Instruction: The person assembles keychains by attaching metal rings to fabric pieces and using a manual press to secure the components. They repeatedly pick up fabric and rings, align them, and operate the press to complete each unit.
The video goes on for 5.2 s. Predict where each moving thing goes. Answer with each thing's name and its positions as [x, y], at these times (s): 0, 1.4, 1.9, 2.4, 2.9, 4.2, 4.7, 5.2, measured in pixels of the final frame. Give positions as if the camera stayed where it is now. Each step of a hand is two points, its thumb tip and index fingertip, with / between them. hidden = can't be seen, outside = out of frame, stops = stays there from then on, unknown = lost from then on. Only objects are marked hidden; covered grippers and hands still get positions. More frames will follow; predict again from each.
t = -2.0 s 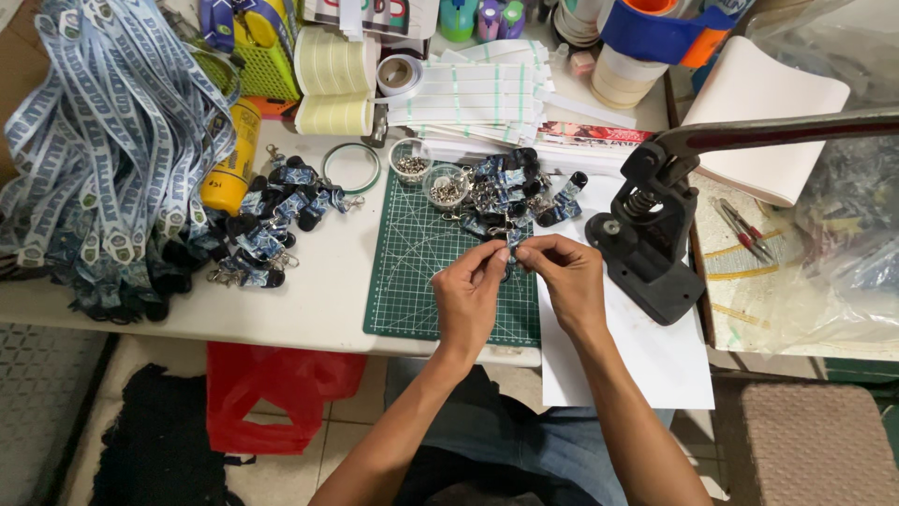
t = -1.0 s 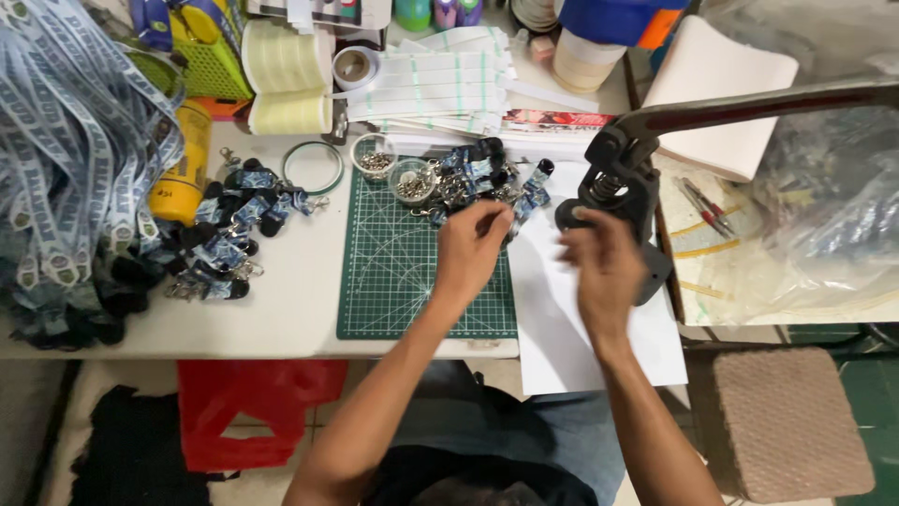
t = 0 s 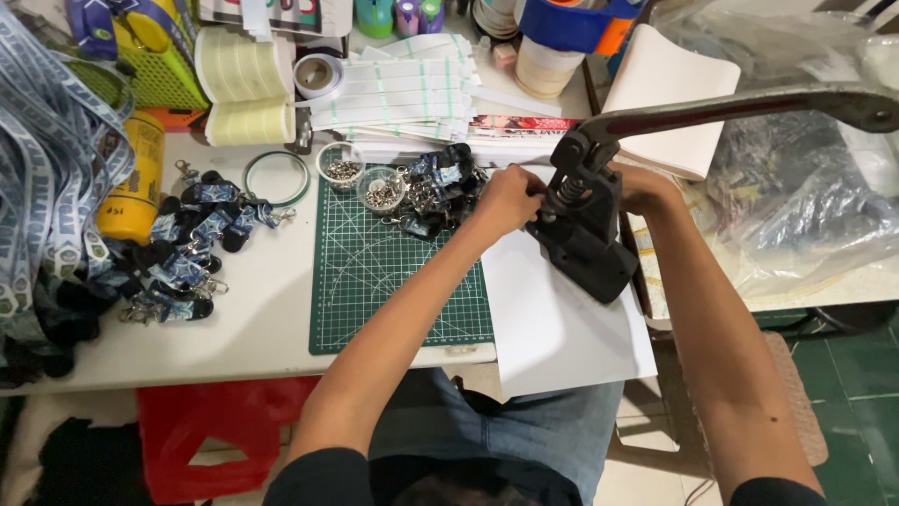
blue fabric keychain with black buckle and metal clasp: [542, 211] [537, 240] [539, 246] [538, 211] [538, 211] [531, 215] [514, 184] [408, 159]
long metal lever of the hand press: [744, 105] [744, 105] [685, 208] [690, 156] [671, 164] [622, 100] stops
left hand: [543, 196]/[547, 192] [546, 249]/[544, 227] [546, 253]/[546, 230] [570, 186]/[557, 169] [819, 321]/[815, 242] [539, 229]/[538, 211] [514, 196]/[511, 174] [424, 159]/[410, 125]
right hand: [568, 198]/[565, 192] [740, 162]/[736, 161] [702, 289]/[724, 313] [664, 218]/[701, 246] [711, 236]/[700, 265] [667, 212]/[649, 235] [666, 231]/[642, 246] [528, 297]/[523, 293]

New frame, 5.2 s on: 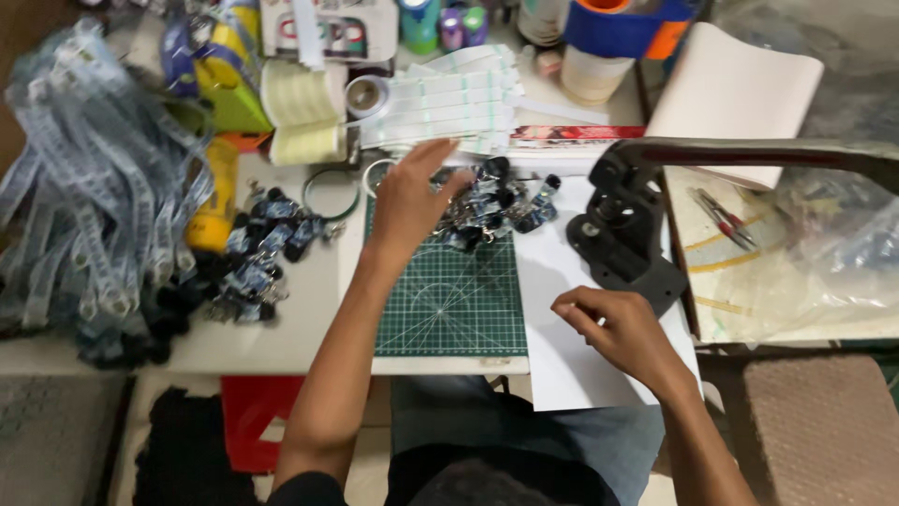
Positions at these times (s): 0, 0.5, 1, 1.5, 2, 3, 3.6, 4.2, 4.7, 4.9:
blue fabric keychain with black buckle and metal clasp: hidden hidden hidden [392, 254] [406, 254] [460, 251] [465, 249] [471, 254] [414, 276] [405, 284]
left hand: [464, 173]/[451, 141] [276, 235]/[268, 230] [303, 233]/[301, 238] [376, 263]/[371, 242] [408, 269]/[389, 239] [452, 260]/[451, 250] [461, 270]/[460, 260] [461, 270]/[460, 261] [416, 287]/[408, 274] [409, 295]/[408, 281]
right hand: [567, 310]/[562, 305] [571, 330]/[571, 326] [538, 328]/[531, 316] [435, 197]/[440, 197] [427, 199]/[436, 193] [482, 261]/[475, 252] [473, 271]/[471, 253] [473, 270]/[474, 263] [410, 185]/[408, 179] [408, 178]/[410, 174]

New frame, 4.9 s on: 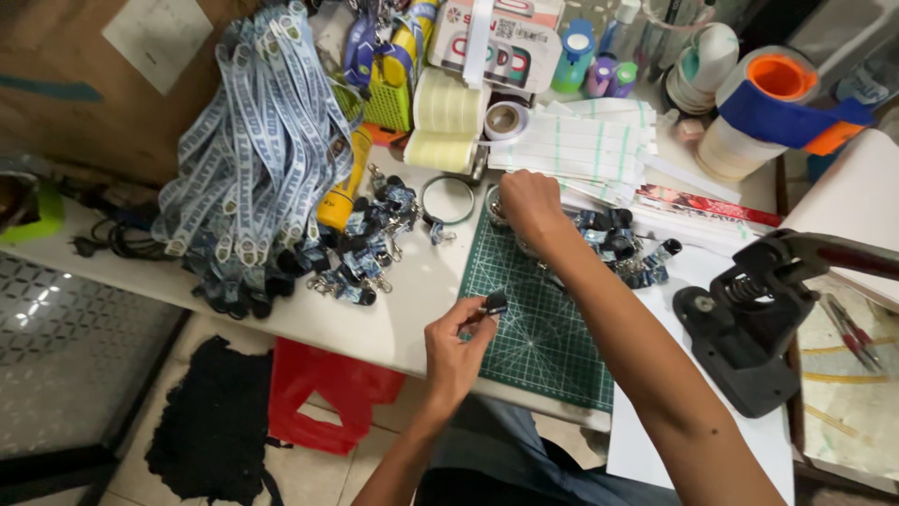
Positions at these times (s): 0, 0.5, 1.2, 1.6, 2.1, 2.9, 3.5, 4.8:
blue fabric keychain with black buckle and metal clasp: [490, 305] [483, 286] [496, 289] [563, 300] [596, 321] [597, 325] [624, 326] [682, 301]
left hand: [491, 317]/[493, 303] [483, 293]/[477, 284] [495, 297]/[484, 279] [556, 312]/[554, 296] [584, 331]/[584, 317] [588, 338]/[588, 324] [608, 339]/[612, 328] [689, 290]/[689, 283]
right hand: [508, 204]/[510, 200] [502, 200]/[508, 194] [536, 248]/[537, 240] [591, 328]/[588, 317] [600, 339]/[601, 330] [601, 339]/[602, 333] [621, 340]/[612, 335] [723, 291]/[725, 293]

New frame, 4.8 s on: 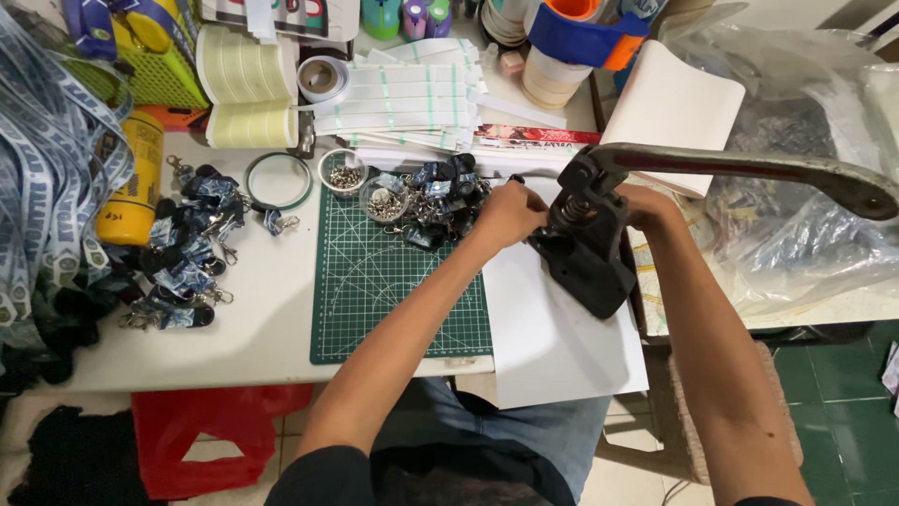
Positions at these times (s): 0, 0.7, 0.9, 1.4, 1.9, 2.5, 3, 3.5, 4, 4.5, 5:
blue fabric keychain with black buckle and metal clasp: [542, 229] [547, 236] [543, 236] [546, 239] [542, 230] [542, 230] [538, 228] [534, 227] [438, 170] hidden hidden
long metal lever of the hand press: [751, 166] [751, 166] [721, 182] [709, 198] [681, 208] [666, 226] [703, 172] [749, 136] [720, 148] [647, 162] [647, 162]
left hand: [545, 218]/[545, 211] [554, 244]/[552, 225] [555, 245]/[550, 226] [557, 249]/[555, 232] [554, 240]/[538, 197] [840, 384]/[793, 327] [622, 159]/[636, 133] [540, 239]/[536, 219] [448, 173]/[442, 144] [222, 197]/[212, 182] [205, 226]/[197, 214]
right hand: [574, 212]/[575, 214] [721, 95]/[702, 115] [698, 196]/[732, 204] [711, 239]/[723, 246] [682, 239]/[700, 262] [704, 290]/[711, 292] [680, 205]/[699, 209] [669, 169]/[685, 152] [672, 167]/[679, 145] unknown

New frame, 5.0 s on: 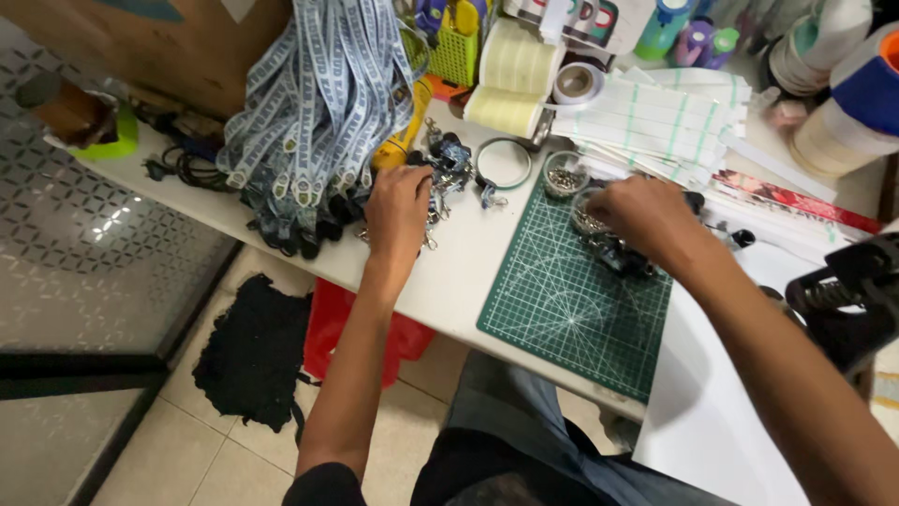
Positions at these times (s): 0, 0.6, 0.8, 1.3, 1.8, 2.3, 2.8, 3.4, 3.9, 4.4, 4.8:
blue fabric keychain with black buckle and metal clasp: [487, 194] [493, 193] [498, 187] [583, 249] [607, 289] [610, 298] [603, 282] [615, 284] [611, 293] [605, 293] [585, 301]
left hand: [430, 182]/[428, 170] [481, 197]/[492, 188] [496, 196]/[496, 187] [568, 247]/[570, 240] [585, 279]/[594, 275] [590, 289]/[601, 289] [585, 283]/[591, 268] [599, 292]/[599, 273] [596, 296]/[597, 280] [593, 297]/[594, 284] [588, 303]/[580, 286]
right hand: [603, 220]/[600, 217] [590, 208]/[595, 206] [608, 201]/[610, 199] [618, 281]/[613, 272] [623, 306]/[622, 296] [618, 312]/[617, 305] [635, 293]/[633, 284] [610, 297]/[611, 286] [605, 302]/[606, 289] [598, 298]/[601, 289] [596, 314]/[589, 287]

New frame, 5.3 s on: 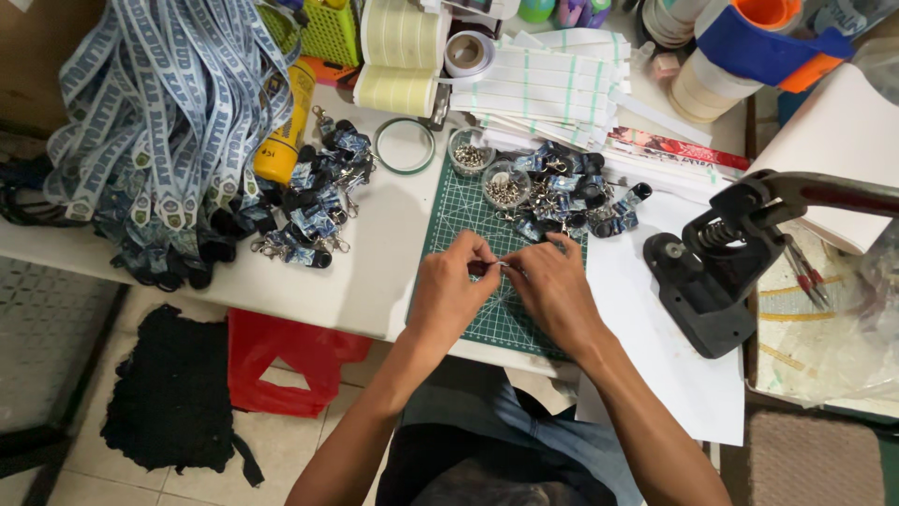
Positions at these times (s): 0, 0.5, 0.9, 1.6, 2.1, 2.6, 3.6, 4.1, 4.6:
blue fabric keychain with black buckle and metal clasp: [492, 267] [473, 262] [475, 219] [426, 219] [428, 218] [465, 224] [538, 239] [541, 242] [614, 229]
left hand: [496, 265]/[484, 255] [474, 263]/[466, 250] [460, 244]/[457, 239] [419, 225]/[428, 221] [421, 230]/[427, 221] [459, 236]/[458, 223] [531, 260]/[529, 244] [536, 265]/[534, 250] [616, 226]/[615, 219]
right hand: [505, 273]/[506, 263] [485, 273]/[489, 257] [486, 232]/[489, 216] [487, 163]/[482, 157] [475, 155]/[479, 155] [498, 241]/[489, 230] [546, 259]/[549, 254] [546, 265]/[544, 252] [774, 269]/[756, 261]

